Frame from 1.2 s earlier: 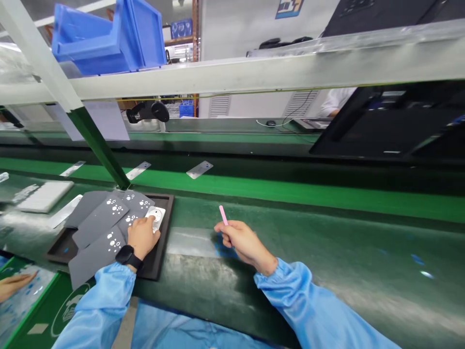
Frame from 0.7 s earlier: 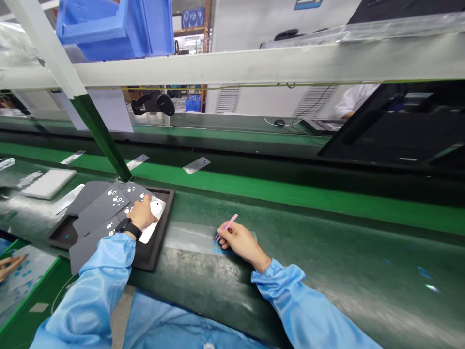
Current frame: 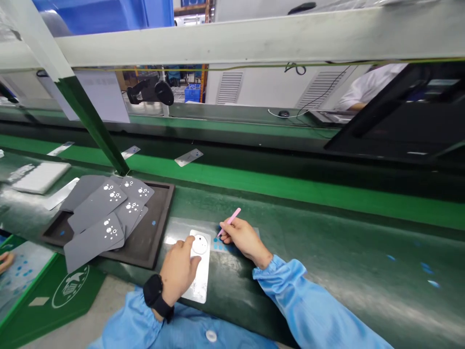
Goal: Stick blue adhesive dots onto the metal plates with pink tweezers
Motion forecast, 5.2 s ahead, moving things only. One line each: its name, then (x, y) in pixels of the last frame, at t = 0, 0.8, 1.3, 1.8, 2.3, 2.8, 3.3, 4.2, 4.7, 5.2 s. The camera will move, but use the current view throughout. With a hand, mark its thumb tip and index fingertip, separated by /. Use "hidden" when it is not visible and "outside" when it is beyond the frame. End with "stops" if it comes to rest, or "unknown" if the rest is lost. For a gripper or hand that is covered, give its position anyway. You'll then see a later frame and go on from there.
pink tweezers: (230, 222) (219, 227) (219, 227) (218, 228) (219, 227) (218, 227) (218, 228) (219, 244) (222, 249) (206, 230)
left hand: (194, 256)/(195, 240) (203, 268)/(202, 250) (203, 267)/(203, 250) (202, 267)/(204, 252) (201, 267)/(201, 253) (202, 267)/(203, 252) (202, 267)/(205, 253) (202, 265)/(206, 253) (202, 265)/(205, 254) (203, 266)/(197, 247)
right hand: (218, 223)/(221, 229) (209, 230)/(210, 237) (208, 231)/(210, 238) (208, 232)/(209, 238) (209, 231)/(210, 238) (208, 232)/(209, 238) (208, 232)/(209, 237) (209, 243)/(205, 249) (211, 246)/(208, 253) (205, 242)/(205, 244)

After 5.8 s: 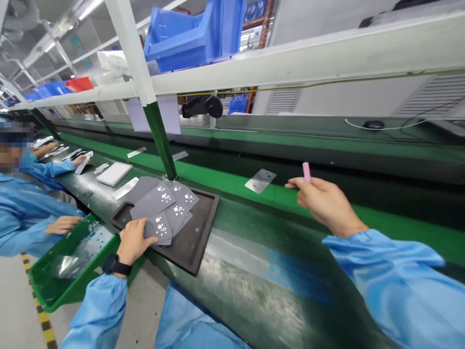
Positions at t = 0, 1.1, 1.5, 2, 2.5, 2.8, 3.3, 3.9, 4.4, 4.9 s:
pink tweezers: (307, 176) (344, 249) (308, 256) (288, 259) (286, 258) (286, 259) (291, 258) (276, 257) stops
metal plate with silver and gray faces: (149, 231) (146, 225) (224, 257) (234, 281) (241, 290) (239, 288) (243, 294) (244, 298) stops
blue adhesive dot: hidden hidden hidden hidden hidden hidden (269, 276) (254, 275) stops
left hand: (151, 235)/(146, 220) (148, 216)/(142, 207) (229, 262)/(248, 245) (240, 283)/(242, 268) (253, 301)/(249, 279) (244, 287)/(243, 270) (251, 292)/(247, 273) (256, 295)/(248, 275) stops
right hand: (292, 176)/(289, 184) (322, 237)/(312, 246) (293, 248)/(286, 257) (273, 257)/(276, 261) (271, 256)/(275, 260) (271, 257)/(275, 261) (272, 253)/(280, 262) (262, 255)/(265, 263) stops

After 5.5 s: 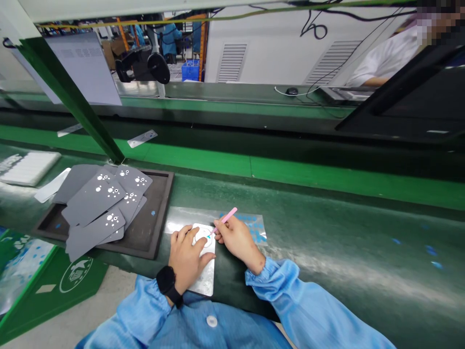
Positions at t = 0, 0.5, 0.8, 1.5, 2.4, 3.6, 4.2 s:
pink tweezers: (225, 219) (230, 220) (229, 228) (227, 239) (225, 247) (243, 137) (242, 192)
metal plate with silver and gray faces: (202, 260) (203, 260) (203, 258) (203, 258) (204, 259) (215, 157) (167, 141)
left hand: (213, 254)/(206, 242) (212, 253)/(209, 241) (212, 254)/(209, 241) (211, 252)/(210, 242) (210, 251)/(209, 241) (129, 220)/(121, 211) (100, 214)/(102, 211)
right hand: (215, 221)/(217, 226) (216, 218)/(220, 223) (214, 230)/(215, 232) (213, 236)/(213, 243) (214, 241)/(213, 249) (229, 149)/(233, 147) (232, 201)/(229, 201)

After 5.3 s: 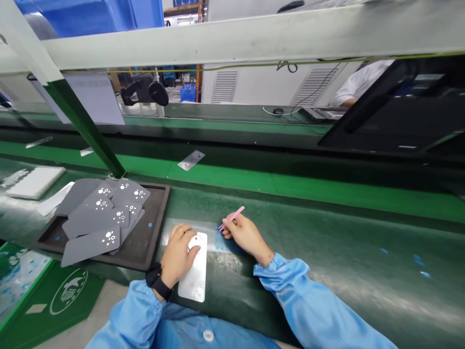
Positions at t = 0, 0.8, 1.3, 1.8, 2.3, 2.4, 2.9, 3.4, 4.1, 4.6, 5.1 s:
pink tweezers: (232, 217) (230, 210) (226, 228) (225, 229) (225, 229) (225, 229) (224, 230) (225, 236) (223, 248) (223, 248) (209, 234)
metal plate with silver and gray faces: (193, 266) (202, 269) (202, 269) (201, 270) (201, 269) (201, 269) (201, 268) (202, 268) (202, 267) (202, 267) (200, 270)
left hand: (194, 247)/(198, 236) (208, 263)/(208, 246) (209, 263)/(206, 248) (209, 264)/(205, 250) (210, 265)/(205, 250) (210, 265)/(205, 250) (210, 264)/(208, 252) (209, 262)/(209, 253) (207, 261)/(209, 253) (207, 261)/(209, 252) (212, 278)/(203, 252)
right hand: (221, 220)/(223, 224) (221, 213)/(221, 217) (213, 228)/(216, 234) (213, 230)/(215, 235) (214, 231)/(215, 235) (214, 231)/(215, 236) (213, 232)/(215, 236) (213, 237)/(215, 242) (213, 245)/(210, 253) (213, 246)/(211, 253) (211, 241)/(209, 242)

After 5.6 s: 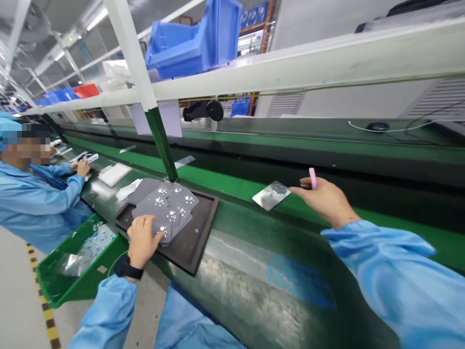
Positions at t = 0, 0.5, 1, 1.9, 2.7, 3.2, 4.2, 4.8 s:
pink tweezers: (313, 180) (306, 218) (326, 251) (291, 249) (292, 247) (277, 262) (275, 264) (279, 269)
metal plate with silver and gray faces: (272, 195) (263, 184) stops
metal plate with silver and gray faces: (151, 231) (150, 231) (194, 233) (240, 297) (244, 301) stops
left hand: (162, 230)/(158, 219) (156, 235)/(156, 222) (193, 239)/(199, 231) (245, 285)/(255, 269) (252, 295)/(250, 273) (253, 295)/(250, 274) (253, 295)/(247, 278) (256, 302)/(253, 285)
right hand: (288, 187)/(295, 187) (281, 225)/(285, 222) (309, 242)/(304, 249) (277, 250)/(278, 253) (274, 244)/(281, 255) (258, 259)/(262, 268) (259, 262)/(260, 268) (261, 263)/(262, 271)

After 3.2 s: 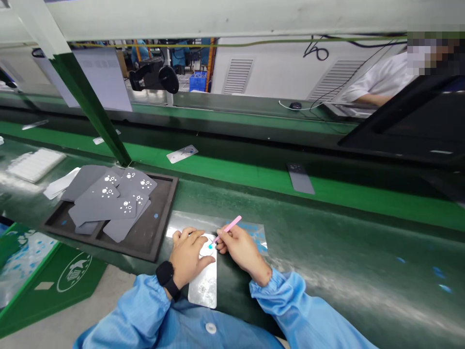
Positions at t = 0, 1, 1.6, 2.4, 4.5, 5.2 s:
pink tweezers: (229, 227) (227, 229) (230, 233) (226, 243) (244, 172) (236, 217)
metal plate with silver and gray faces: (203, 270) (203, 270) (204, 270) (204, 270) (183, 146) (183, 146)
metal plate with silver and gray faces: (300, 177) (300, 177) (300, 177) (300, 177) (223, 174) (206, 258)
left hand: (211, 260)/(209, 243) (212, 260)/(206, 247) (214, 265)/(211, 252) (212, 264)/(211, 250) (177, 234)/(175, 220) (203, 239)/(208, 226)
right hand: (214, 229)/(217, 235) (215, 231)/(216, 236) (216, 233)/(217, 238) (215, 243)/(211, 249) (234, 188)/(228, 186) (226, 220)/(227, 224)

